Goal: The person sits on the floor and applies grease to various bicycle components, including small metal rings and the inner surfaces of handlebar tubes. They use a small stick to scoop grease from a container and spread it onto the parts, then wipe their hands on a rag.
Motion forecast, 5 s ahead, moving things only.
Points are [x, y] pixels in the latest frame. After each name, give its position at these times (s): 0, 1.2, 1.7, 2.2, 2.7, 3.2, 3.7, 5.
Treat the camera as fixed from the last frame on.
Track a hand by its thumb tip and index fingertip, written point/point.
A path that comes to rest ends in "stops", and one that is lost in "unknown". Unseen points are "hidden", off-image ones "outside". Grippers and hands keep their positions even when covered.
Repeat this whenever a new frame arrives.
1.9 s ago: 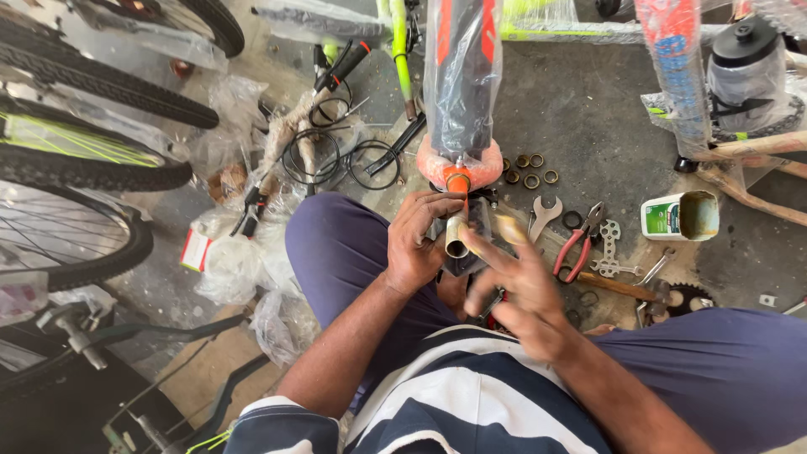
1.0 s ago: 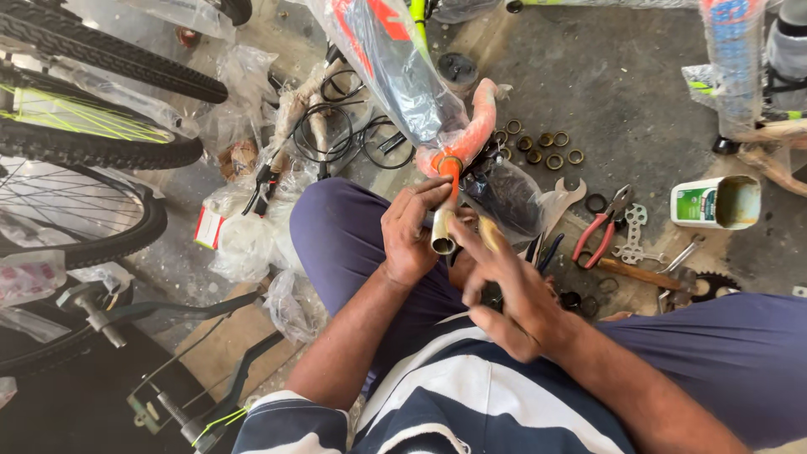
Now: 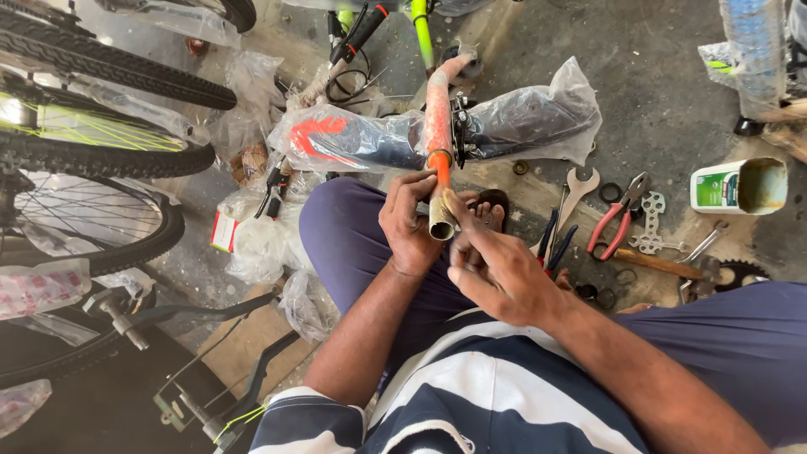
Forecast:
orange bicycle fork with plastic-wrapped mudguard: [438, 141] [431, 146] [434, 147] [461, 138] [445, 105] [432, 108] [429, 89] [447, 146]
left hand: [454, 191]/[431, 178] [453, 194]/[427, 180] [453, 190]/[429, 178] [442, 140]/[436, 132] [429, 89]/[413, 63] [403, 109]/[396, 92] [394, 99]/[387, 79] [445, 187]/[429, 168]
right hand: [459, 270]/[455, 192] [479, 269]/[484, 176] [483, 288]/[487, 207] [606, 280]/[666, 210] [654, 295]/[708, 254] [748, 286]/[758, 240] [721, 261]/[722, 251] [647, 289]/[650, 223]

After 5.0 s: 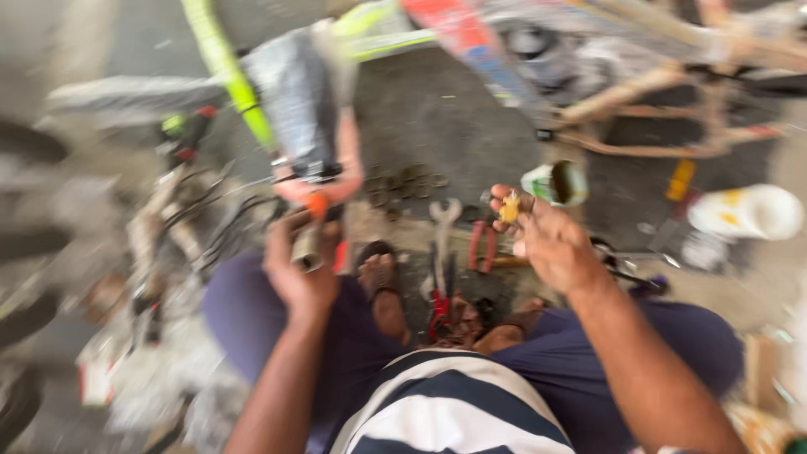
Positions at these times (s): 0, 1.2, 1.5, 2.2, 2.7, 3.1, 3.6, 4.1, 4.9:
orange bicycle fork with plastic-wrapped mudguard: [317, 192] [302, 182] [304, 181] [303, 184] [329, 186] [326, 184] [326, 184] [335, 181] [336, 181]
left hand: [330, 228]/[308, 216] [329, 223]/[308, 210] [334, 225]/[309, 210] [339, 214]/[330, 198] [380, 224]/[370, 206] [384, 226]/[369, 204] [384, 223]/[371, 204] [389, 217]/[376, 199] [388, 221]/[377, 199]
right hand: [522, 247]/[502, 196] [346, 301]/[342, 208] [348, 303]/[348, 208] [385, 313]/[399, 218] [389, 278]/[404, 210] [465, 222]/[406, 200] [359, 325]/[381, 212] [349, 295]/[406, 191] [438, 298]/[376, 260]

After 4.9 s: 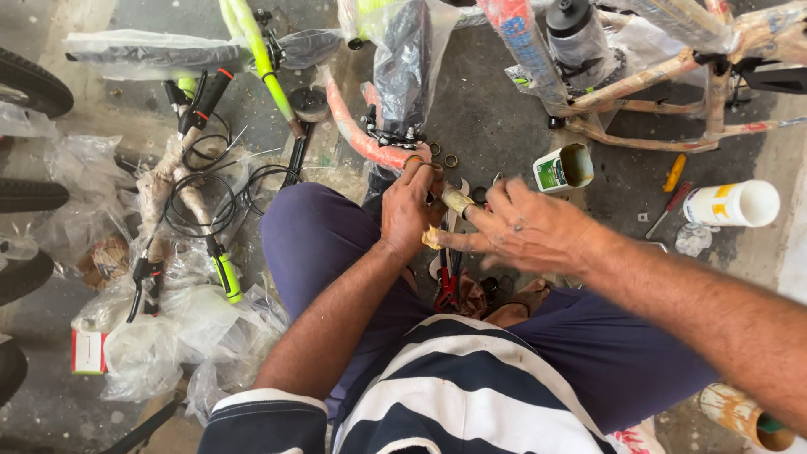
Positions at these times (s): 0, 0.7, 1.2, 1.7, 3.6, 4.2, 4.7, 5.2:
orange bicycle fork with plastic-wrapped mudguard: [398, 156] [388, 143] [389, 138] [379, 131] outside outside outside outside
left hand: [441, 200]/[437, 176] [432, 177]/[426, 161] [437, 176]/[427, 154] [428, 165]/[415, 142] outside outside outside outside
right hand: [490, 272]/[436, 231] [430, 266]/[467, 200] [409, 257]/[442, 190] [453, 294]/[491, 203] unknown

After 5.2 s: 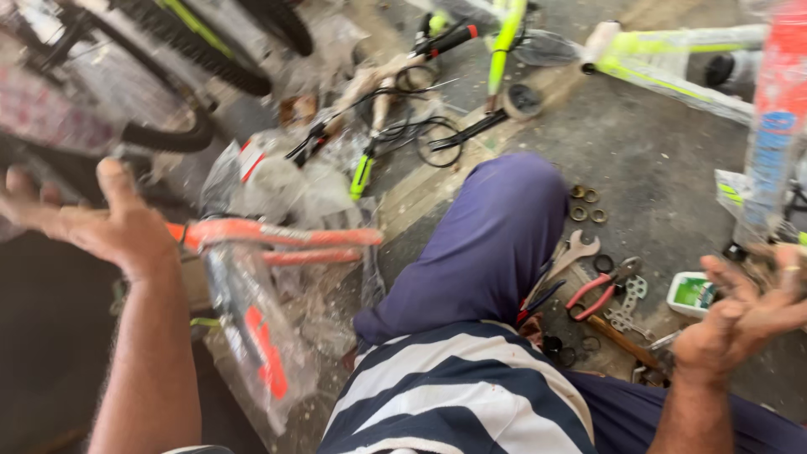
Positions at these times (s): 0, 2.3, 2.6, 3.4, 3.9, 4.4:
neon green bicycle fork with plastic-wrapped mudguard: [507, 33] hidden outside [649, 337] [660, 351] [658, 345]
right hand: [732, 309]/[803, 275] outside outside outside outside outside

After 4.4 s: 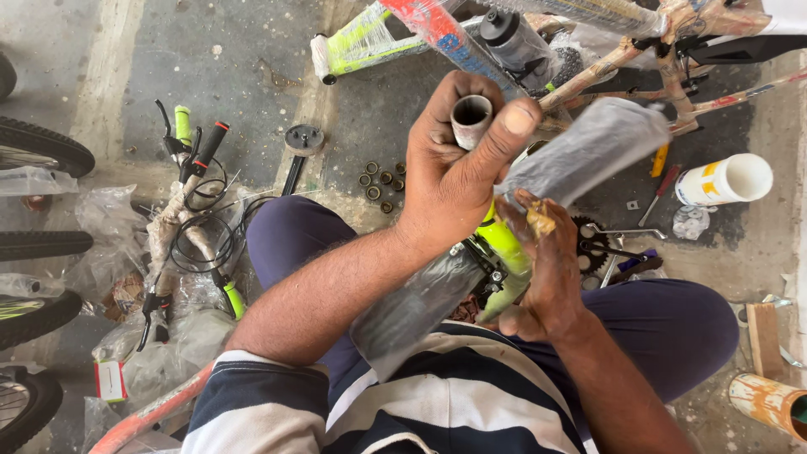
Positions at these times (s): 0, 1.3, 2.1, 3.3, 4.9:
neon green bicycle fork with plastic-wrapped mudguard: [496, 233] [552, 244] [532, 241] [614, 236] [548, 212]
left hand: [518, 117]/[494, 136] [608, 202]/[613, 172] [597, 203]/[591, 182] [746, 129]/[699, 122] [683, 74]/[664, 52]
right hand: [508, 327]/[540, 206] [586, 359]/[674, 248] [514, 338]/[572, 230] [553, 313]/[666, 223] [539, 313]/[599, 204]

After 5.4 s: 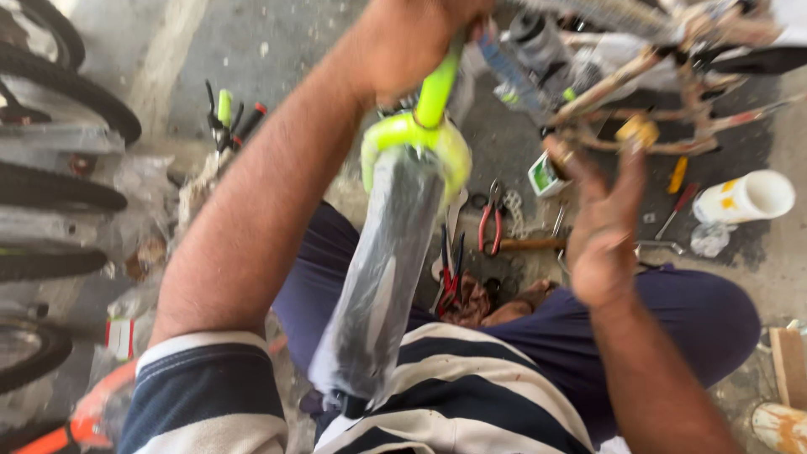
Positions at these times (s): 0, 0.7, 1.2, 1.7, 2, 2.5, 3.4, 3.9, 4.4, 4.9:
neon green bicycle fork with plastic-wrapped mudguard: [422, 134] [414, 124] [374, 125] [363, 130] [365, 133] [376, 136] [402, 159] [403, 147] [403, 139] [403, 136]
left hand: [487, 12]/[488, 28] outside outside outside outside [424, 7]/outside [477, 37]/[476, 53] [470, 34]/[469, 50] [462, 24]/[463, 44] [454, 17]/[456, 36]
right hand: [617, 239]/[634, 133] [473, 225]/[549, 115] [442, 209]/[497, 114] [393, 221]/[456, 129] [421, 222]/[479, 123] [405, 230]/[465, 136] [432, 251]/[457, 170] [445, 226]/[501, 143] [412, 238]/[458, 155] [428, 231]/[490, 154]

